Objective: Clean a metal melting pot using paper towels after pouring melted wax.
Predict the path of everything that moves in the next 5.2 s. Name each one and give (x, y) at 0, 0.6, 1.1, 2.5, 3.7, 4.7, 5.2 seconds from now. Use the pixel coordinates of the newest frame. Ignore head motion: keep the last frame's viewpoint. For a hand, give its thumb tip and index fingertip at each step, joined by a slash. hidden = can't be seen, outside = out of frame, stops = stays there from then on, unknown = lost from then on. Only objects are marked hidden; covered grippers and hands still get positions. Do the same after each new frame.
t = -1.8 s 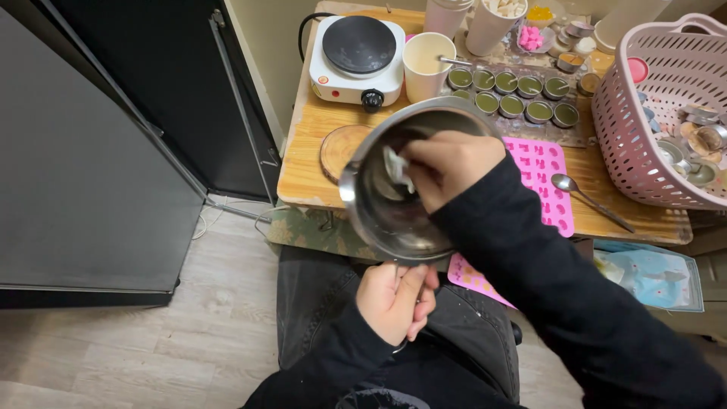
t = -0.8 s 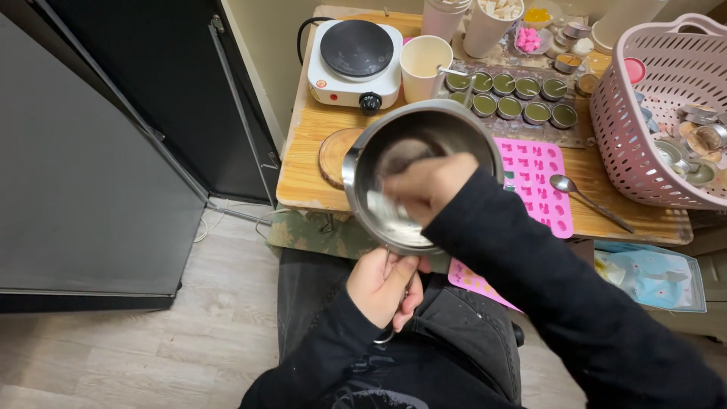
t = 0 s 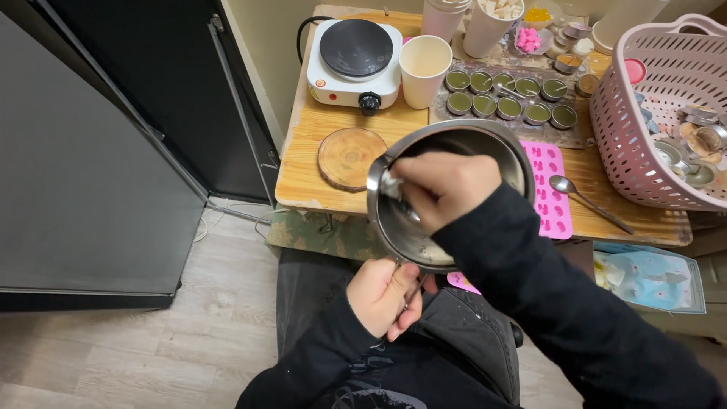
steel melting pot: (448, 193) (434, 203) (438, 199) (419, 190) (440, 204) (421, 193) (417, 189)
crumpled green-stained paper towel: (391, 185) hidden hidden hidden hidden (383, 218) (385, 235)
left hand: (409, 257)/(426, 290) (401, 267)/(412, 297) (414, 266)/(417, 286) (410, 260)/(422, 286) (430, 278)/(439, 307) (413, 268)/(424, 297) (421, 270)/(430, 303)
right hand: (408, 187)/(397, 171) (461, 241)/(464, 236) (436, 230)/(440, 220) (423, 219)/(422, 219) (410, 196)/(413, 189) (399, 228)/(395, 224) (381, 220)/(379, 212)

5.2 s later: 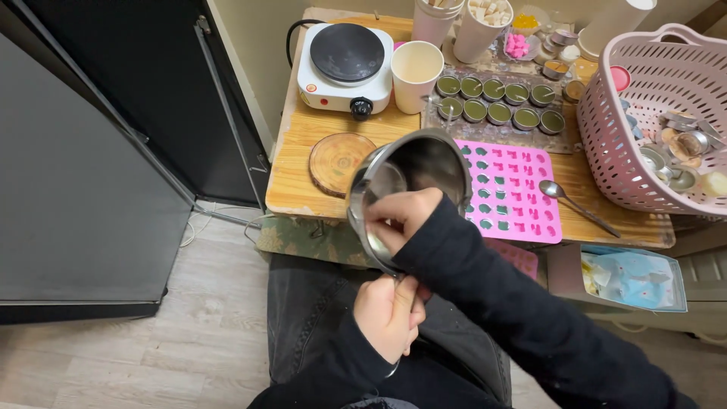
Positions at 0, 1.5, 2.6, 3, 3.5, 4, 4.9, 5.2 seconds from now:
steel melting pot: (409, 193) (425, 215) (437, 199) (416, 196) (417, 198) (427, 201) (424, 189) (429, 194)
crumpled green-stained paper towel: (378, 241) (495, 72) (405, 243) (410, 203) (386, 237) (387, 227) (389, 208) (396, 212)
left hand: (414, 275)/(424, 307) (390, 278)/(408, 314) (418, 277)/(429, 302) (406, 275)/(420, 301) (403, 273)/(421, 295) (408, 274)/(417, 293) (416, 271)/(422, 284) (416, 274)/(422, 284)
right hand: (373, 226)/(372, 217) (513, 84)/(503, 79) (410, 240)/(412, 238) (422, 206)/(422, 196) (386, 231)/(388, 227) (395, 230)/(392, 224) (391, 197)/(386, 198) (396, 199)/(393, 204)

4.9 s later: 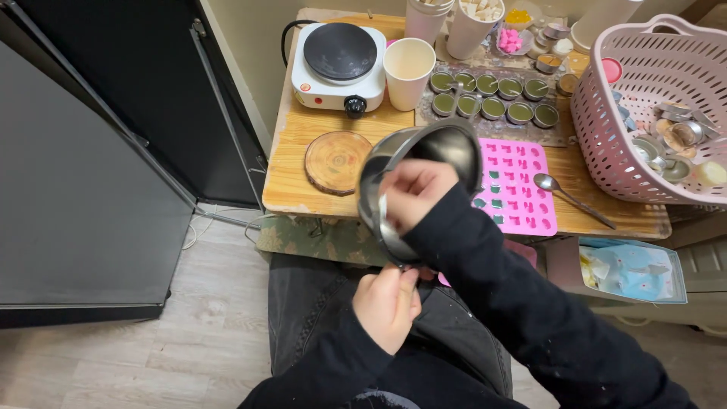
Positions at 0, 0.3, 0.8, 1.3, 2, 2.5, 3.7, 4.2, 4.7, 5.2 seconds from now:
steel melting pot: (418, 187) (423, 192) (420, 203) (437, 212) (460, 267) (483, 299) (468, 264) (484, 245) (463, 233) (457, 189)
crumpled green-stained paper towel: (384, 207) (391, 211) (420, 249) hidden hidden (453, 197) (555, 199) (455, 232) (575, 290) (665, 255)
left hand: (412, 269)/(418, 282) (411, 271)/(418, 282) (404, 274)/(415, 287) (409, 278)/(423, 297) (392, 272)/(391, 308) (402, 305)/(396, 341) (399, 292)/(403, 332) (435, 307)/(444, 328) (426, 300)/(440, 318) (450, 265)/(460, 275)
right hand: (386, 196)/(380, 197) (391, 197)/(388, 202) (418, 247)/(424, 245) (449, 213)/(446, 202) (463, 222)/(462, 216) (462, 197)/(450, 181) (561, 215)/(566, 201) (470, 228)/(475, 221) (581, 280)/(585, 282) (666, 265)/(667, 265)

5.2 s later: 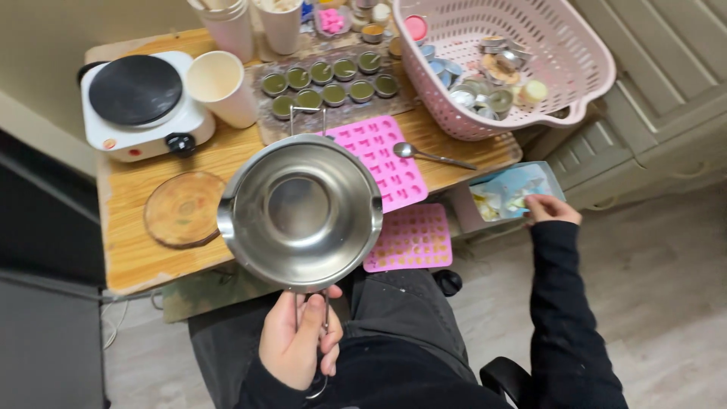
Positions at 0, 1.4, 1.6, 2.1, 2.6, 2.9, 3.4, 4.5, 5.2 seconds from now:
steel melting pot: (300, 212) (283, 218) (284, 218) (286, 216) (317, 218) (300, 238) (308, 258) (312, 258) (342, 277)
white paper towel sheet: hidden (580, 57) (581, 43) (603, 14) (566, 14) (275, 245) (306, 204) (295, 215) (319, 245)
left hand: (315, 294)/(336, 295) (311, 298)/(309, 275) (314, 298)/(317, 286) (316, 298)/(322, 283) (333, 304)/(339, 293) (319, 333)/(323, 306) (324, 349)/(330, 338) (306, 335)/(329, 348) (314, 351)/(332, 369)
right hand: (528, 198)/(530, 197) (590, 57)/(604, 54) (602, 35)/(614, 29) outside (494, 145)/(504, 127) (314, 322)/(291, 279) (302, 236)/(293, 218) (341, 253)/(292, 224) (383, 316)/(319, 236)

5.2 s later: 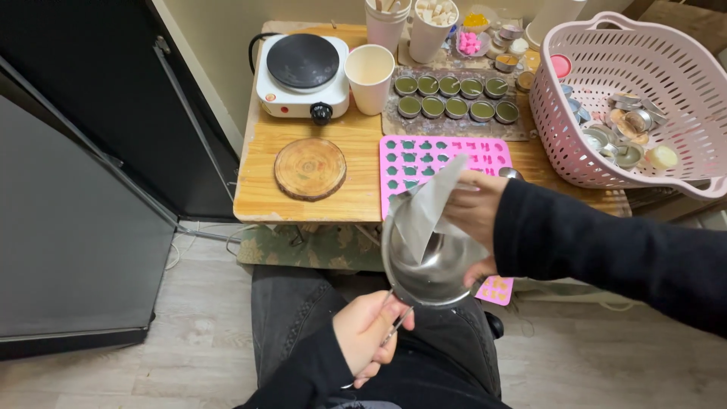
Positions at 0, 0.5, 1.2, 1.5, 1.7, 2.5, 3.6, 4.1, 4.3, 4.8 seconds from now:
steel melting pot: (435, 245) (432, 231) (428, 201) (422, 193) (401, 183) (415, 217) (407, 221) (422, 205) (425, 216) (407, 190)
white paper towel sheet: (425, 209) (433, 192) (432, 215) (408, 208) (406, 207) (432, 213) (399, 201) (414, 184) (422, 180) (397, 193)
left hand: (393, 301)/(405, 322) (387, 292)/(396, 320) (392, 274)/(403, 298) (396, 278)/(414, 283) (380, 267)/(393, 271) (380, 286)/(394, 308) (380, 285)/(393, 306) (397, 283)/(409, 299) (401, 286)/(413, 302) (388, 279)/(399, 275)
right hand: (468, 290)/(426, 202) (476, 270)/(432, 182) (402, 334)/(402, 233) (392, 275)/(365, 237) (373, 339)/(360, 216) (465, 332)/(422, 231) (412, 243)/(411, 187) (419, 216)/(394, 180) (445, 183)/(410, 173) (397, 232)/(377, 234)

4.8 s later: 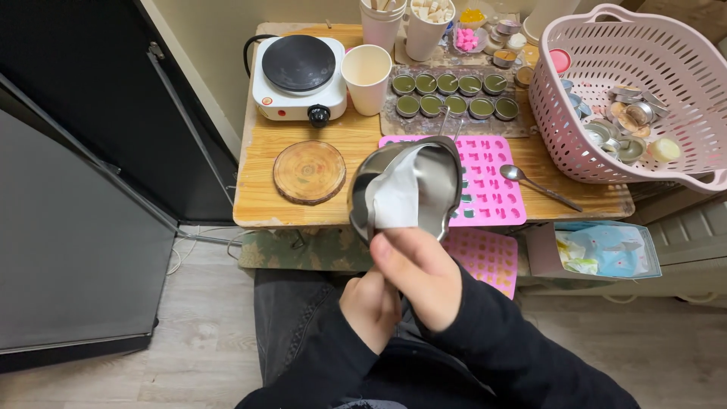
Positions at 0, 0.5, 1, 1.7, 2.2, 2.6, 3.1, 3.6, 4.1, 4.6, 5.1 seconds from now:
steel melting pot: (406, 193) (401, 196) (410, 198) (396, 177) (376, 162) (371, 158) (376, 171) (406, 195) (391, 190) (371, 192) (379, 191)
white paper towel sheet: (395, 198) (408, 187) (442, 163) (395, 180) (385, 176) (376, 180) (365, 194) (406, 200) (371, 201) (363, 200) (363, 198)
left hand: (388, 284)/(399, 279) (388, 278)/(397, 271) (391, 274)/(403, 261) (383, 254)/(391, 244) (381, 236)/(383, 234) (373, 236)/(382, 242) (369, 241)/(381, 263) (377, 262)/(392, 283) (366, 261)/(383, 284) (356, 263)/(372, 286) (360, 269)/(373, 291)
right hand: (395, 237)/(376, 239) (416, 217)/(394, 191) (455, 190)/(415, 182) (387, 221)/(379, 223) (374, 214)/(365, 217) (375, 232)/(357, 204) (382, 276)/(362, 238) (430, 277)/(431, 186) (382, 284)/(363, 236) (374, 292)/(350, 225) (368, 306)/(341, 232)

